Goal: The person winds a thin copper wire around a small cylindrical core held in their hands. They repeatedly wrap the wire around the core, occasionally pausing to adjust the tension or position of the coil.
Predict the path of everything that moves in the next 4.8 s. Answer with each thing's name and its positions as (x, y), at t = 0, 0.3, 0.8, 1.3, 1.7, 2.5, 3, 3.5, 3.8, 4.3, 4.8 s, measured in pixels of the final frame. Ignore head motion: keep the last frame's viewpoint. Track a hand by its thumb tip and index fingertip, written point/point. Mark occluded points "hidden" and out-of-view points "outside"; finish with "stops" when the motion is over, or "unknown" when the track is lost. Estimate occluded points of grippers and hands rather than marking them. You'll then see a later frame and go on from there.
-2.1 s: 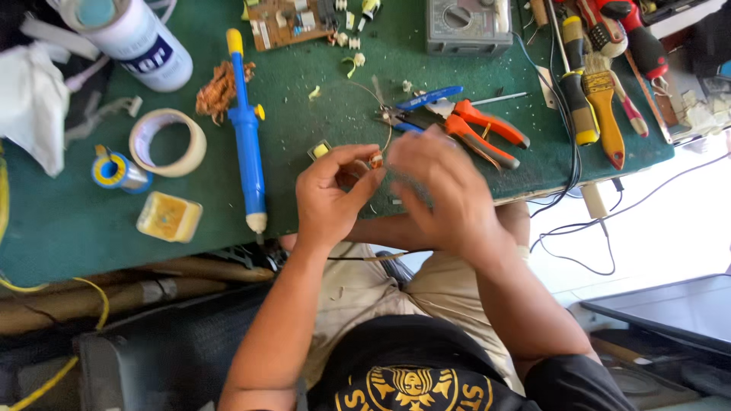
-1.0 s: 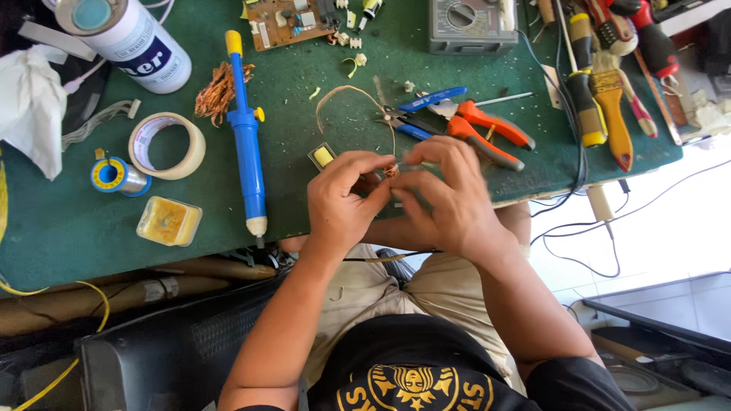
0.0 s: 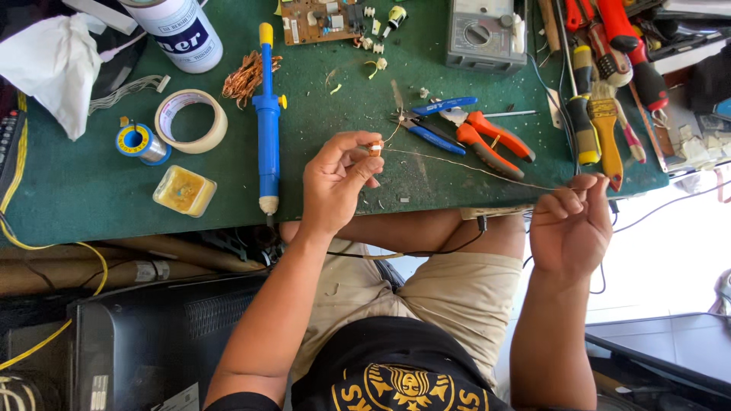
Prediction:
small copper-wound ring core: (375, 148) (379, 147) (407, 200) (392, 220) (399, 229) (404, 237) (408, 239) (406, 235) (411, 237) (410, 241) (406, 241)
thin copper wire: (463, 166) (462, 185) (457, 177) (445, 211) (406, 213) (416, 310) (420, 320) (423, 325) (423, 317) (412, 309) (358, 218)
left hand: (378, 161)/(376, 140) (380, 160)/(382, 138) (405, 211)/(410, 187) (400, 232)/(395, 206) (406, 235)/(397, 213) (408, 241)/(406, 223) (410, 247)/(409, 227) (409, 247)/(402, 223) (412, 247)/(406, 226) (410, 249)/(406, 230) (411, 243)/(405, 228)
right hand: (603, 182)/(599, 181) (627, 194)/(640, 193) (447, 233)/(452, 231) (400, 235)/(401, 228) (424, 234)/(427, 229) (413, 240)/(418, 231) (423, 233)/(421, 234) (421, 240)/(425, 238) (421, 236)/(423, 236) (411, 242)/(417, 240) (422, 235)/(420, 242)

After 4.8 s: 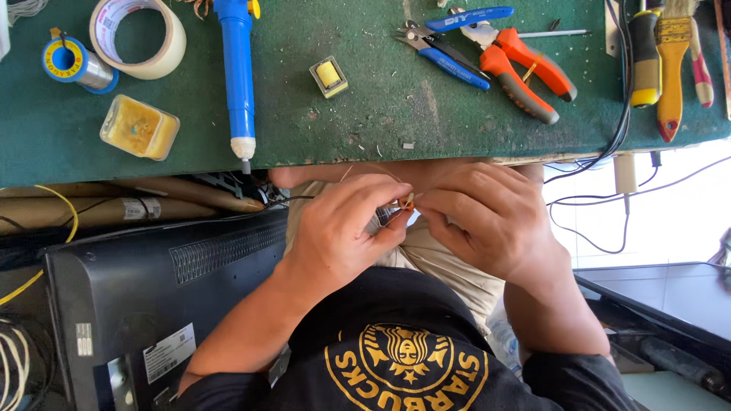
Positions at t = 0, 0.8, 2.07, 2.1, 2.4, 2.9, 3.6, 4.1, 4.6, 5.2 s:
small copper-wound ring core: (407, 203) (406, 214) (386, 214) (386, 214) (387, 214) (397, 220) (400, 227) (376, 212) (389, 219) (394, 222)
thin copper wire: (348, 174) (344, 184) (401, 316) (401, 316) (402, 317) (380, 270) (395, 288) (395, 315) (401, 317) (406, 322)
left hand: (414, 204)/(407, 187) (408, 217)/(400, 211) (383, 226)/(385, 206) (384, 226)/(386, 206) (390, 229)/(388, 203) (400, 227)/(397, 206) (404, 236)/(400, 216) (377, 224)/(381, 201) (389, 233)/(389, 206) (399, 235)/(395, 210)
right hand: (427, 198)/(424, 206) (419, 208)/(423, 211) (412, 219)/(416, 214) (413, 218)/(415, 215) (407, 219)/(404, 221) (408, 216)/(405, 210) (410, 222)/(418, 201) (422, 220)/(413, 223) (413, 220)/(407, 222) (403, 228)/(408, 215)

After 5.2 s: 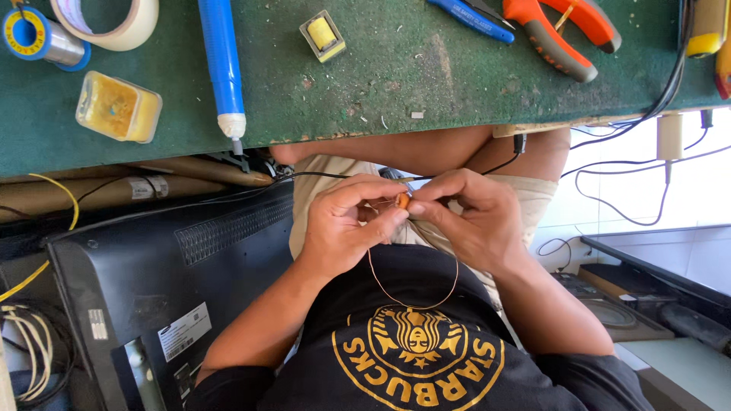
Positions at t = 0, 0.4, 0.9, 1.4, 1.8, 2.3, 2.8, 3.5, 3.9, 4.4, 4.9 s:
small copper-wound ring core: (402, 201) (398, 203) (354, 183) (376, 195) (390, 205) (390, 199) (397, 200) (405, 196) (402, 198) (402, 206) (412, 192)
thin copper wire: (416, 307) (388, 266) (378, 277) (393, 309) (398, 305) (404, 296) (407, 296) (383, 203) (443, 261) (431, 268) (459, 247)
left hand: (408, 215)/(403, 187) (401, 209)/(403, 191) (356, 192)/(359, 175) (378, 208)/(377, 181) (391, 218)/(389, 191) (392, 213)/(385, 185) (400, 212)/(391, 184) (406, 215)/(394, 183) (389, 198)/(388, 192) (388, 200)/(384, 204) (364, 176)/(373, 157)
right hand: (412, 207)/(417, 193) (410, 205)/(412, 192) (526, 147)/(522, 140) (390, 206)/(398, 195) (395, 206)/(406, 209) (412, 208)/(411, 194) (411, 209)/(410, 197) (417, 201)/(418, 192) (405, 208)/(415, 195) (396, 218)/(405, 191) (414, 201)/(415, 172)

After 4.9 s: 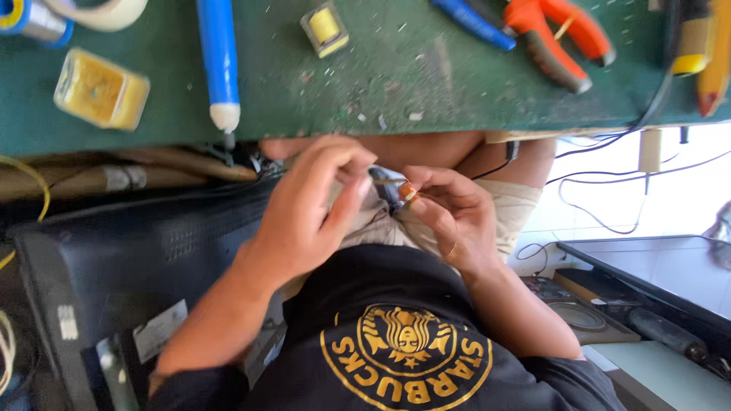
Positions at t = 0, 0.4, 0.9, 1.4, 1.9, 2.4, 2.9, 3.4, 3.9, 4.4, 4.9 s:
small copper-wound ring core: (408, 193) (397, 201) (399, 229) (396, 213) (386, 51) (423, 52) (406, 41) (429, 90) (437, 99) (430, 92) (399, 60)
thin copper wire: (452, 249) (409, 244) (404, 270) (410, 313) (400, 124) (406, 164) (405, 165) (454, 121) (438, 180) (448, 178) (403, 184)
left hand: (364, 175)/(373, 156) (397, 206)/(398, 185) (395, 235)/(390, 191) (401, 233)/(399, 203) (389, 43)/(388, 26) (426, 76)/(423, 41) (408, 63)/(403, 23) (426, 112)/(410, 31) (432, 121)/(428, 44) (431, 112)/(419, 32) (396, 75)/(401, 44)
right hand: (410, 202)/(412, 173) (394, 216)/(404, 200) (400, 210)/(399, 212) (429, 217)/(423, 197) (433, 37)/(431, 39) (446, 67)/(457, 58) (429, 43)/(437, 39) (455, 82)/(442, 75) (452, 81)/(459, 84) (465, 55)/(465, 58) (500, 64)/(529, 9)

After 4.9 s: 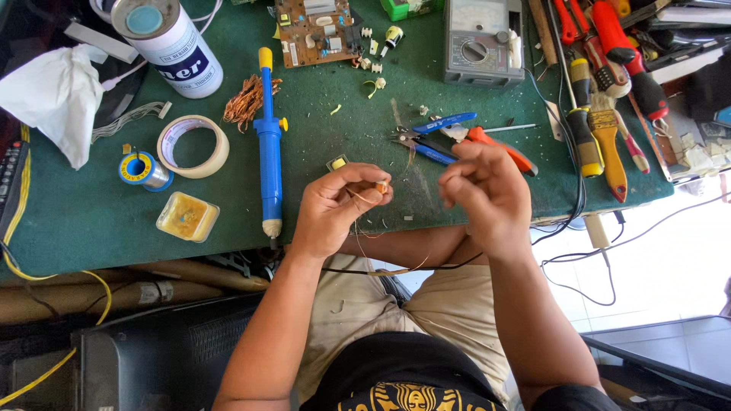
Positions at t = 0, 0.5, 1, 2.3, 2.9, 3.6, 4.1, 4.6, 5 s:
small copper-wound ring core: (382, 186) (387, 193) (395, 195) (389, 190) (388, 185) (396, 193) (402, 199) stops
thin copper wire: (394, 271) (404, 235) (415, 234) (402, 221) (411, 227) (408, 259) (406, 276) stops
left hand: (380, 195)/(382, 176) (391, 210)/(380, 171) (398, 211)/(384, 169) (390, 205)/(376, 169) (390, 199)/(374, 173) (399, 207)/(387, 180) (404, 207)/(398, 188) stops
right hand: (450, 183)/(459, 152) (417, 188)/(415, 189) (423, 194)/(420, 193) (470, 178)/(466, 176) (465, 237)/(500, 218) (414, 200)/(413, 192) (415, 199)/(413, 198) (405, 206)/(409, 194) (410, 200)/(412, 196)

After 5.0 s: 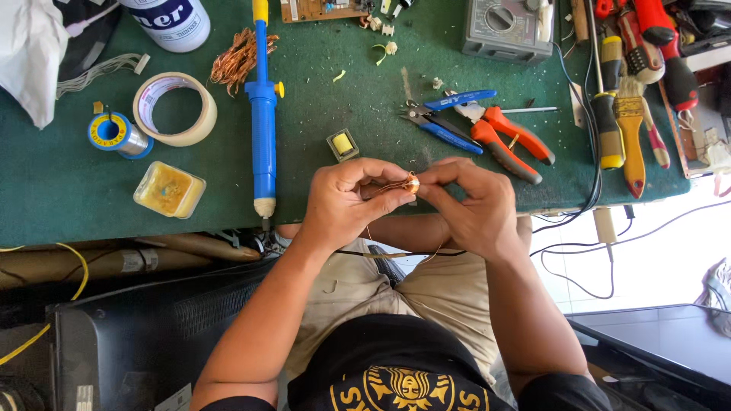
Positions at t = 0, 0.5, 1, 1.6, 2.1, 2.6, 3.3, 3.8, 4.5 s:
small copper-wound ring core: (411, 184) (412, 184) (412, 185) (411, 184) (417, 192) (411, 185) (391, 173) (401, 167) (407, 178)
thin copper wire: (405, 265) (409, 269) (411, 259) (387, 245) (410, 272) (404, 264) (405, 254) (418, 255) (406, 267)
left hand: (413, 197)/(406, 173) (411, 196)/(406, 173) (410, 198)/(412, 180) (416, 193)/(415, 180) (424, 203)/(417, 189) (414, 198)/(411, 172) (395, 184)/(390, 162) (403, 178)/(401, 165) (410, 193)/(404, 163)
right hand: (420, 186)/(422, 182) (418, 191)/(419, 180) (407, 202)/(411, 172) (437, 174)/(425, 175) (443, 187)/(433, 181) (452, 183)/(454, 180) (469, 166)/(467, 155) (544, 180)/(565, 190) (417, 187)/(415, 182)

